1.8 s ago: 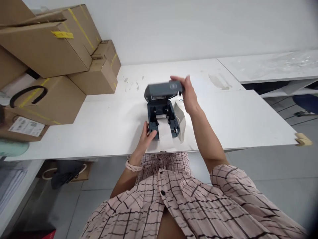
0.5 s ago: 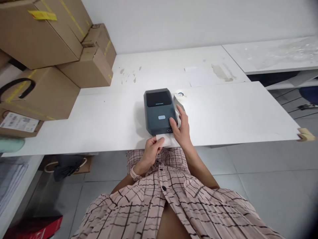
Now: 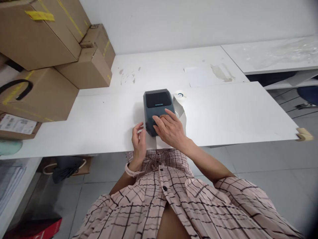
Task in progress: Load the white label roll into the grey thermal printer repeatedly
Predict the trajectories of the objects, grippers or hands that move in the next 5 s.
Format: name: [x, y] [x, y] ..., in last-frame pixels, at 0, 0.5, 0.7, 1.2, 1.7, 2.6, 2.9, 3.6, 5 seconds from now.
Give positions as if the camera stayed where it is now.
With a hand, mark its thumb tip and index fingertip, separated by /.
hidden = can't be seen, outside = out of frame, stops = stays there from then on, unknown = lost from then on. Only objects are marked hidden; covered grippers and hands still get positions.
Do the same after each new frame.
grey thermal printer with hinged lid: [159, 112] [160, 108] [158, 98] [159, 97] [158, 97] hidden hidden [159, 96] [158, 97]
small narrow white label roll: [158, 113] [158, 113] [158, 113] [159, 114] [159, 115] [197, 110] stops
large wide white label roll: [179, 97] [179, 97] [179, 97] [179, 97] [179, 97] [179, 97] [179, 97] [158, 106] [157, 109]
left hand: [144, 129]/[144, 125] [142, 109]/[138, 96] [152, 89]/[137, 71] [154, 109]/[144, 92] [150, 115]/[145, 99] unknown
right hand: [156, 125]/[150, 118] [184, 101]/[183, 83] [176, 72]/[180, 52] [159, 104]/[156, 102] [157, 116]/[150, 115] [199, 110]/[198, 97] [182, 104]/[180, 90] [160, 114]/[154, 103] [165, 112]/[159, 103]

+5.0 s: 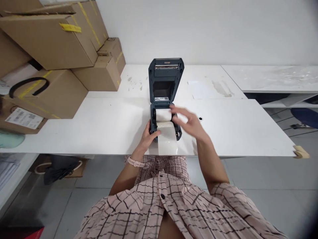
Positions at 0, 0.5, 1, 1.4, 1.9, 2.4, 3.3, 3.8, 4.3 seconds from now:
grey thermal printer with hinged lid: [164, 104] [164, 108] [165, 119] [165, 119] [165, 120] [166, 121] [166, 119] [166, 119] [165, 107]
left hand: [160, 129]/[153, 117] [159, 130]/[151, 117] [159, 127]/[148, 118] [160, 129]/[147, 119] [168, 144]/[164, 152] [158, 143]/[156, 152] [163, 137]/[149, 125] [150, 136]/[149, 124] [155, 101]/[149, 89]
right hand: [172, 118]/[167, 109] [184, 68]/[171, 64] [176, 126]/[182, 114] [175, 127]/[180, 116] [175, 127]/[180, 116] [165, 131]/[164, 126] [172, 131]/[181, 119] [189, 129]/[182, 120] [186, 88]/[186, 77]

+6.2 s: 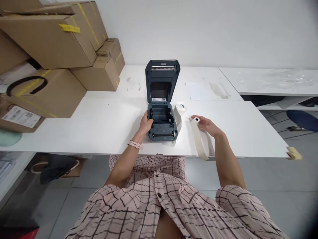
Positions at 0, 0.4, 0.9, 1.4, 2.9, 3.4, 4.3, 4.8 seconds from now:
grey thermal printer with hinged lid: [162, 105] [162, 104] [162, 104] [162, 103] [162, 104] [162, 107] [162, 118] [163, 119]
small narrow white label roll: [196, 121] [167, 111] [160, 119] stops
left hand: [153, 121]/[152, 109] [154, 121]/[153, 109] [154, 120]/[152, 110] [157, 118]/[152, 109] [162, 131]/[150, 118] [161, 138]/[149, 125] [159, 127]/[151, 118] [166, 149]/[162, 157]
right hand: [196, 125]/[193, 118] [167, 117]/[162, 111] [161, 125]/[157, 122] [164, 152]/[155, 132] [171, 134]/[165, 115] [185, 68]/[171, 67] [170, 130]/[164, 123] [171, 129]/[165, 122]

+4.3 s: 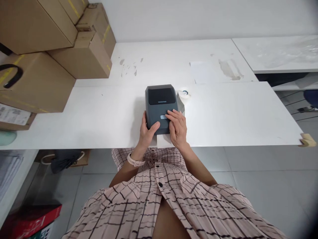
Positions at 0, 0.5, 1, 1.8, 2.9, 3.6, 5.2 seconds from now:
grey thermal printer with hinged lid: [162, 110] [163, 110] [162, 110] [163, 109] [161, 92] stops
small narrow white label roll: [161, 111] [161, 111] [161, 111] [161, 111] [161, 111] [165, 115] [191, 111]
left hand: [159, 121]/[149, 109] [167, 144]/[163, 151] [166, 143]/[163, 149] [153, 130]/[145, 116] [154, 109]/[145, 97] [148, 109]/[142, 96] [148, 110]/[147, 98]
right hand: [171, 123]/[165, 116] [173, 122]/[165, 114] [169, 124]/[164, 116] [171, 129]/[180, 113] [172, 67]/[177, 44] [163, 115]/[155, 112] unknown

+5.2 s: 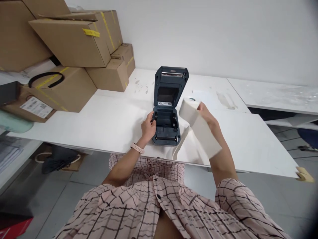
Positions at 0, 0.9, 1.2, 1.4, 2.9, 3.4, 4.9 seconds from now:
grey thermal printer with hinged lid: [167, 109] [167, 107] [168, 108] [168, 108] [167, 123] stops
left hand: [153, 121]/[154, 112] [154, 120]/[156, 113] [154, 120]/[156, 114] [157, 121]/[156, 115] [158, 131]/[148, 123] [157, 141]/[150, 134] [153, 135]/[150, 124]

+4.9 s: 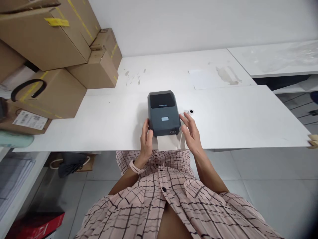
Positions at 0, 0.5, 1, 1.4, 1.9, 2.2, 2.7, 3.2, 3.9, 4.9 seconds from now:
grey thermal printer with hinged lid: [164, 114] [164, 109] [162, 96] stops
small narrow white label roll: [190, 113] [190, 113] [190, 113] [190, 113] [190, 113] [190, 113] [190, 113] [189, 114] [160, 115] [160, 117]
large wide white label roll: hidden hidden [162, 108] [161, 107] [161, 108] [188, 92] [181, 98] stops
left hand: [151, 129]/[146, 117] [144, 119]/[139, 104] [156, 111]/[148, 101] [152, 114]/[151, 111] [151, 116]/[151, 115] [152, 115]/[151, 115] [151, 115]/[150, 115] [151, 114]/[151, 115] [152, 114]/[151, 113] [154, 112]/[151, 112]
right hand: [180, 126]/[182, 113] [192, 114]/[189, 97] [169, 70]/[179, 42] [159, 111]/[152, 99] [161, 117]/[152, 101] [185, 103]/[182, 77] [176, 104]/[178, 88] [189, 120]/[187, 113] [164, 116]/[153, 112] [162, 146]/[158, 134]

